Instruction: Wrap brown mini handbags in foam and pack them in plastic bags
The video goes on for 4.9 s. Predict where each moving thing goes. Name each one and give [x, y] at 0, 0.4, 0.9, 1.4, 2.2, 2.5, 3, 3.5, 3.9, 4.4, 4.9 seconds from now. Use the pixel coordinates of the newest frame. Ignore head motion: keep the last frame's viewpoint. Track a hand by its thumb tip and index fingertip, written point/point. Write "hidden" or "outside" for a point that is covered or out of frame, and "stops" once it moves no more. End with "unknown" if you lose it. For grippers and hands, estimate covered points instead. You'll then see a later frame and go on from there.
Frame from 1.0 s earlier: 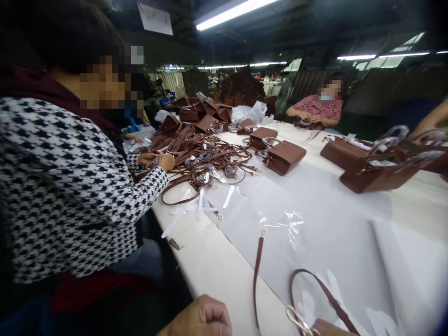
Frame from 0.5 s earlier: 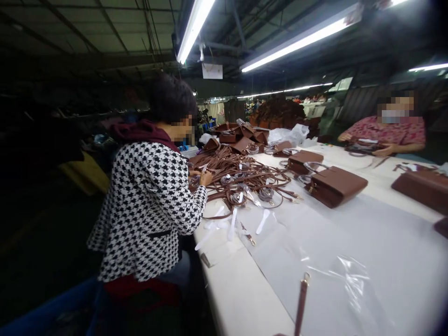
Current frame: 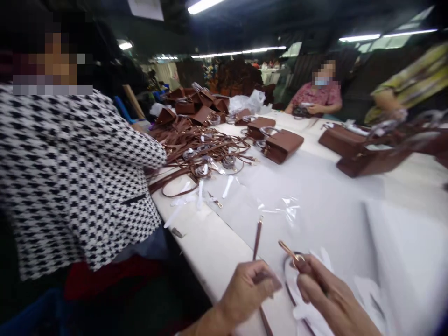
brown leather shoulder strap: hidden [323, 302] [305, 302] [300, 294] [293, 295] [285, 297] [280, 326] [268, 307] [263, 299] [271, 301] [270, 316]
clear plastic strap sleeve: [270, 277] [264, 276] [267, 286] [270, 288] [278, 292] [271, 292] hidden hidden hidden hidden hidden
left hand: [283, 288]/[278, 293] [272, 289]/[266, 284] [282, 309]/[275, 292] [272, 286]/[279, 295] [281, 299]/[279, 295] [282, 304]/[271, 303] [276, 310]/[276, 291] [249, 323]/[252, 281] [256, 322]/[260, 278] [260, 321]/[263, 282] [266, 331]/[267, 286]

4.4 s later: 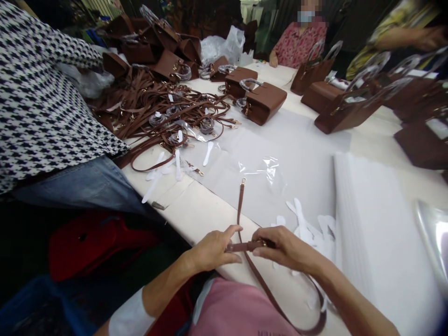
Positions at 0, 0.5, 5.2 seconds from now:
brown leather shoulder strap: [251, 246] [250, 258] [226, 130]
left hand: [242, 264]/[244, 233] [248, 269]/[248, 235] [252, 164]/[234, 122]
right hand: [254, 251]/[256, 252] [249, 251]/[251, 256] [256, 114]/[259, 120]

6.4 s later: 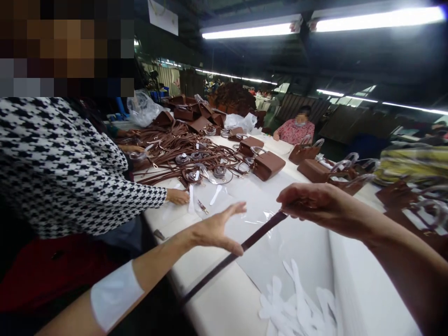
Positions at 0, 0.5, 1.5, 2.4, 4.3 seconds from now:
brown leather shoulder strap: [255, 236] [259, 239] [232, 159] [242, 223] [244, 214]
clear plastic strap sleeve: [214, 273] [219, 276] [170, 251] [242, 231] [245, 210]
left hand: [248, 266]/[249, 212] [255, 263]/[241, 262] [255, 191]/[227, 198] [258, 187]/[258, 199] unknown

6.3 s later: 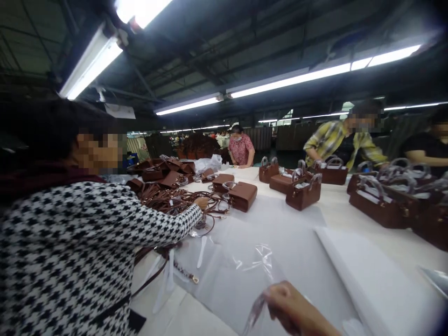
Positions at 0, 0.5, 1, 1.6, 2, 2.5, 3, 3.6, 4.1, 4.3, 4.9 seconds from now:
brown leather shoulder strap: [255, 311] [169, 258] [224, 277] [227, 307] [201, 329] [201, 255] [243, 313] outside outside outside outside
clear plastic strap sleeve: [255, 311] [168, 254] [222, 274] [219, 298] [201, 329] [197, 251] [243, 307] outside [255, 330] [266, 335] outside

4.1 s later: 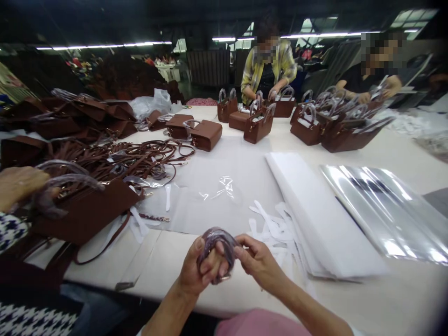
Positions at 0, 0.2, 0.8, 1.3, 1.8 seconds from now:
brown leather shoulder strap: [218, 243] [227, 242] [273, 258] [284, 272] [234, 277]
clear plastic strap sleeve: [218, 239] [227, 238] [272, 255] [284, 272] [234, 277]
left hand: [205, 239]/[223, 253] [214, 239]/[231, 248] [252, 248]/[267, 258] [296, 290]/[290, 265] [230, 292]/[231, 281]
right hand: [236, 249]/[232, 251] [244, 243]/[229, 253] [278, 253]/[266, 250] [287, 268]/[281, 266] [241, 295]/[233, 279]

